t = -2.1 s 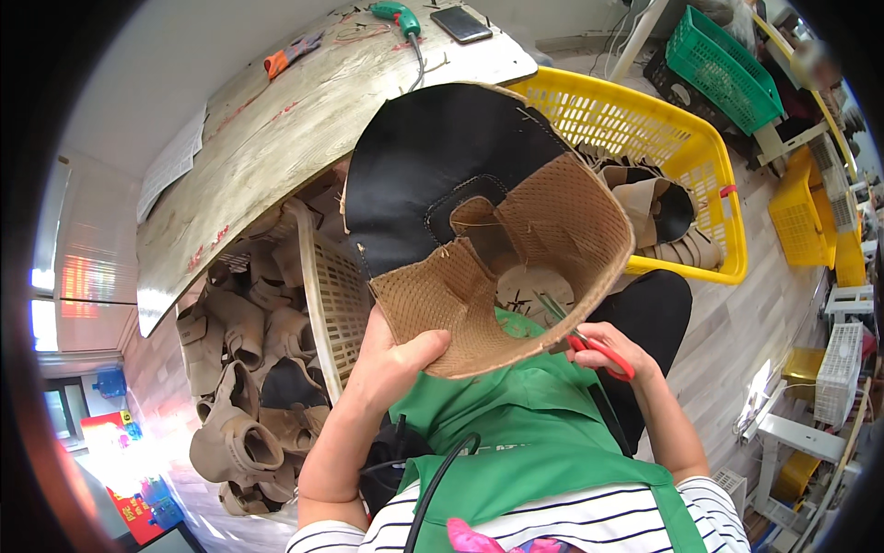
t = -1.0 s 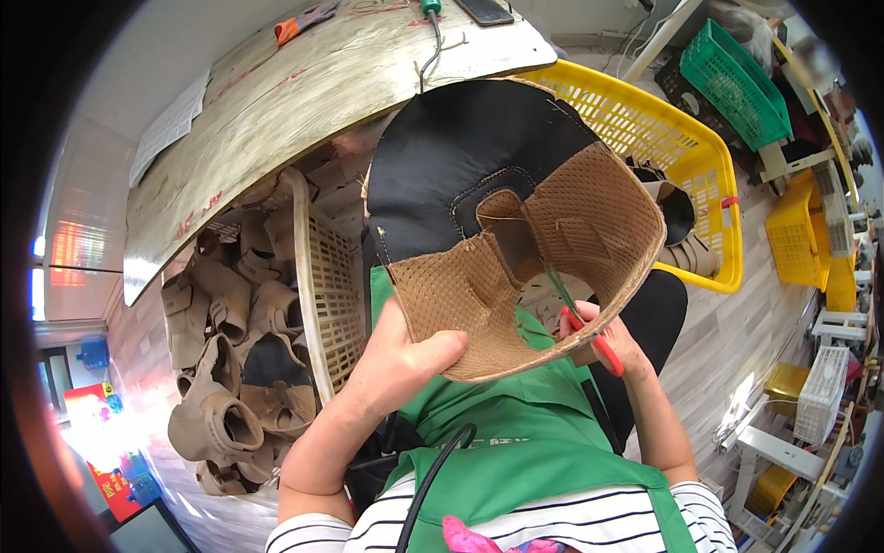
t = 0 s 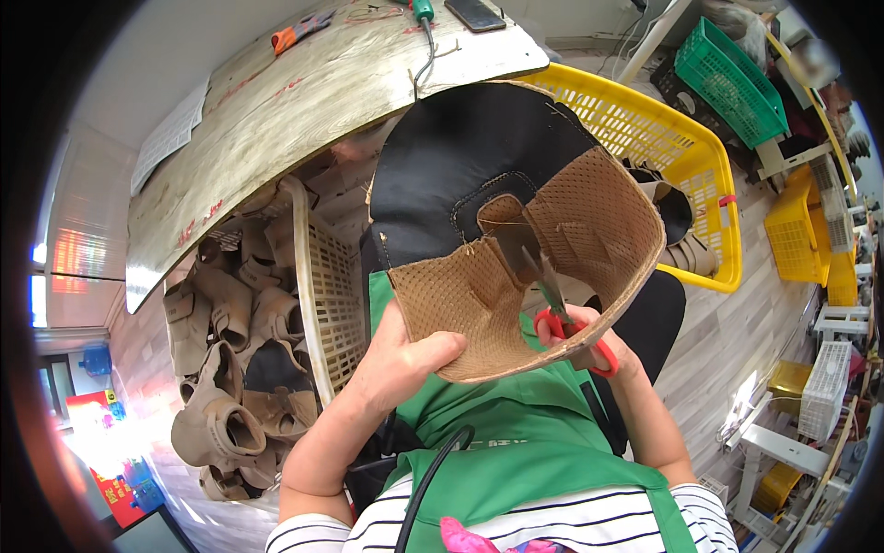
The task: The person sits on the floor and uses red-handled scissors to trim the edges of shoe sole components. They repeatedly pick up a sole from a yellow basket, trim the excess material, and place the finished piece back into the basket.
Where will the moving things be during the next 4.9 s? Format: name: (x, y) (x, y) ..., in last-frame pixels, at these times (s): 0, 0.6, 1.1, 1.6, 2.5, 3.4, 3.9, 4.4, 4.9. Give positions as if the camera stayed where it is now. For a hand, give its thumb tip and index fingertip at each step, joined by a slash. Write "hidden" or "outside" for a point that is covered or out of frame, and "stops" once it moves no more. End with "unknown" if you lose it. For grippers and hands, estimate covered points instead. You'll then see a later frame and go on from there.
red-handled scissors: (564, 318) (554, 297) (579, 309) (573, 311) (547, 295) (547, 291) (550, 288) (548, 285) (619, 301)
tan and black shoe upper: (511, 229) (521, 232) (521, 225) (532, 230) (524, 226) (540, 233) (533, 225) (540, 233) (523, 195)
left hand: (459, 336)/(474, 292) (470, 342)/(480, 284) (462, 330)/(470, 286) (445, 338)/(457, 279) (474, 328)/(487, 292) (475, 336)/(486, 278) (470, 332)/(491, 291) (480, 336)/(493, 293) (437, 250)/(460, 197)
right hand: (550, 334)/(547, 329) (540, 324)/(557, 300) (558, 320)/(574, 309) (558, 323)/(573, 311) (543, 313)/(560, 300) (542, 302)/(558, 285) (538, 314)/(554, 291) (542, 310)/(551, 286) (600, 311)/(613, 290)

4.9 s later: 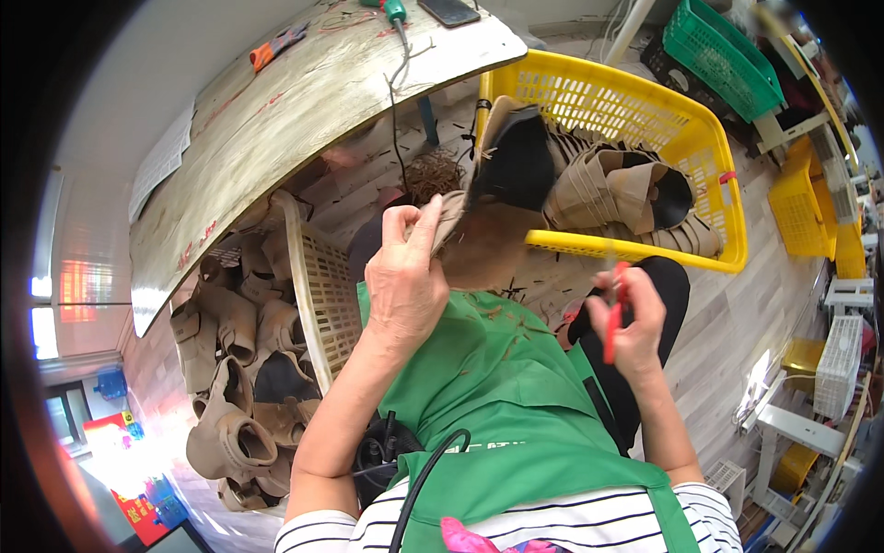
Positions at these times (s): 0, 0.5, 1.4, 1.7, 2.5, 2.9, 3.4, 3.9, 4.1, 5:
red-handled scissors: (613, 293) (664, 194) (626, 169) (636, 189) (621, 228) (548, 268) (594, 189) (616, 320) (571, 341) (566, 329)
tan and black shoe upper: (495, 194) (705, 173) (621, 174) (650, 190) stops
tan and black shoe upper: (231, 433) (231, 433) (231, 433) (231, 433) (143, 377) (249, 243) (465, 226) (428, 231) (447, 240) (454, 250)
left hand: (419, 256)/(435, 201) (389, 246)/(392, 227) (308, 306)/(311, 298) (268, 335)/(271, 329) (142, 394)/(120, 385) (215, 255)/(214, 235) (362, 338)/(392, 269) (407, 312)/(403, 274) (408, 325)/(406, 282) (411, 334)/(410, 292)
right hand: (594, 304)/(606, 282) (663, 201)/(670, 194) (617, 177)/(616, 171) (628, 203)/(628, 193) (602, 232)/(604, 215) (525, 284)/(528, 267) (559, 240)/(575, 205) (608, 335)/(600, 331) (571, 365)/(571, 367) (562, 361)/(550, 340)

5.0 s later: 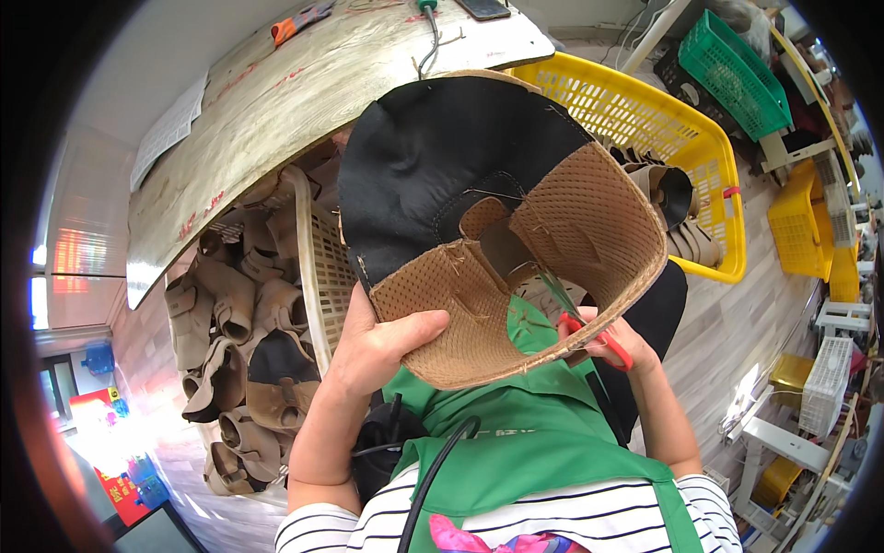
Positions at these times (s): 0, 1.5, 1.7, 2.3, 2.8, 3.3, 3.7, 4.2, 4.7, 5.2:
red-handled scissors: (579, 322) (573, 314) (570, 311) (559, 304) (563, 309) (553, 320) (555, 298) (550, 293) (547, 289) (550, 296)
tan and black shoe upper: (497, 229) (514, 239) (518, 241) (523, 236) (521, 233) (512, 217) (507, 223) (511, 226) (514, 228) (519, 230)
left hand: (441, 313)/(440, 271) (450, 328)/(452, 281) (455, 328)/(446, 276) (463, 319)/(445, 278) (445, 310)/(442, 268) (455, 296)/(434, 270) (463, 297)/(445, 269) (468, 301)/(454, 273) (470, 301)/(467, 274) (467, 297)/(469, 270)
right hand: (576, 353)/(562, 332) (562, 336)/(554, 333) (560, 338)/(552, 325) (542, 323)/(554, 306) (548, 322)/(567, 299) (551, 329)/(571, 323) (549, 316)/(570, 309) (549, 311)/(567, 303) (545, 314)/(561, 292) (554, 313)/(567, 297)

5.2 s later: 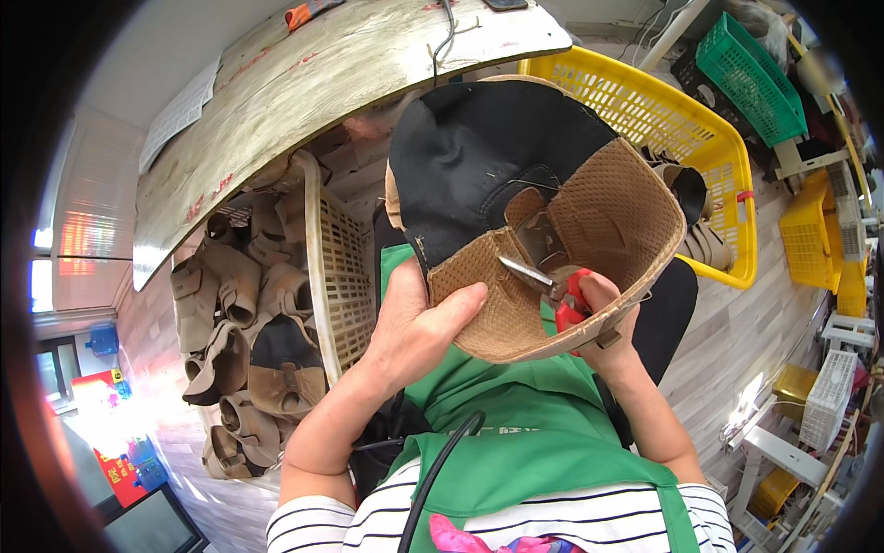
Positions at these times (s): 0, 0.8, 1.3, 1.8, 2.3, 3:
red-handled scissors: (559, 290) (542, 294) (680, 199) (690, 206) (650, 233) (581, 315)
tan and black shoe upper: (532, 218) (571, 188) (690, 199) (681, 191) stops
tan and black shoe upper: (287, 365) (287, 365) (287, 365) (291, 367) (288, 372) (513, 176)
left hand: (475, 285)/(478, 258) (509, 217)/(516, 189) (272, 280)/(275, 271) (267, 376)/(267, 377) (269, 387)/(254, 382) (431, 254)/(426, 225)
right hand: (563, 308)/(577, 292) (565, 297)/(573, 280) (677, 199)/(678, 192) (677, 205)/(682, 198) (633, 231)/(635, 217) (568, 331)/(568, 326)

